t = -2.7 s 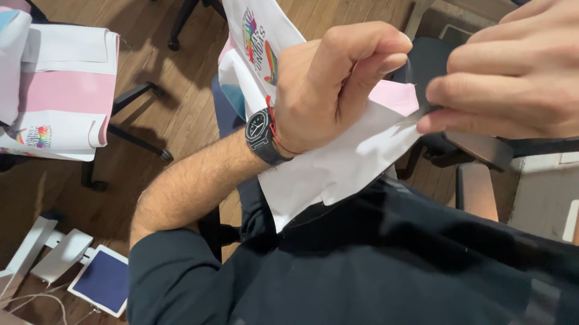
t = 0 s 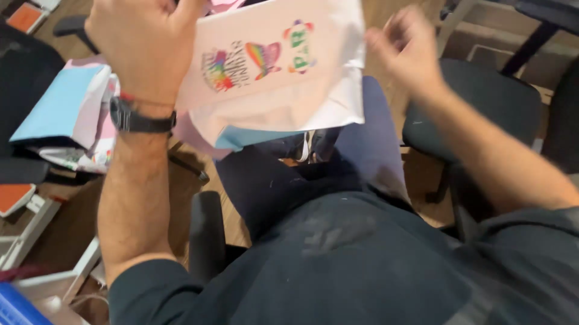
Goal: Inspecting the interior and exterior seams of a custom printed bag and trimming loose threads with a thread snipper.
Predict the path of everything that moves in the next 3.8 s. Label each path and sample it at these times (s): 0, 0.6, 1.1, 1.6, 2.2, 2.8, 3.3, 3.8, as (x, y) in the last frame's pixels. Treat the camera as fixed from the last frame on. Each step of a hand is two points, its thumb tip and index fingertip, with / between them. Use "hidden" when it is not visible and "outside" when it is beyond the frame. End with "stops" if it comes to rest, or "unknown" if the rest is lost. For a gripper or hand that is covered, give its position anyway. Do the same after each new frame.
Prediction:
white, pink and blue printed bag: hidden (256, 106) (326, 136) (291, 155) (294, 150) (287, 144) (282, 141) (267, 150)
small metal thread snipper: (394, 38) (361, 88) (303, 81) (351, 94) (399, 93) (390, 69) outside (330, 41)
right hand: (371, 43)/(386, 45) (348, 90)/(360, 99) (312, 93)/(316, 78) (356, 106)/(355, 91) (405, 113)/(386, 98) (370, 90)/(383, 77) (307, 2)/(314, 8) (310, 24)/(332, 43)

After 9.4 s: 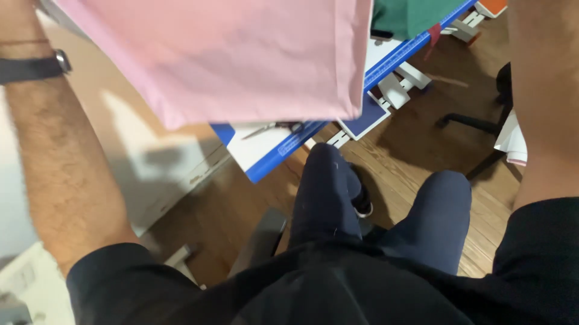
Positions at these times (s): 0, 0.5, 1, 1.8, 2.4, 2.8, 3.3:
small metal thread snipper: hidden hidden outside (550, 197) outside outside outside

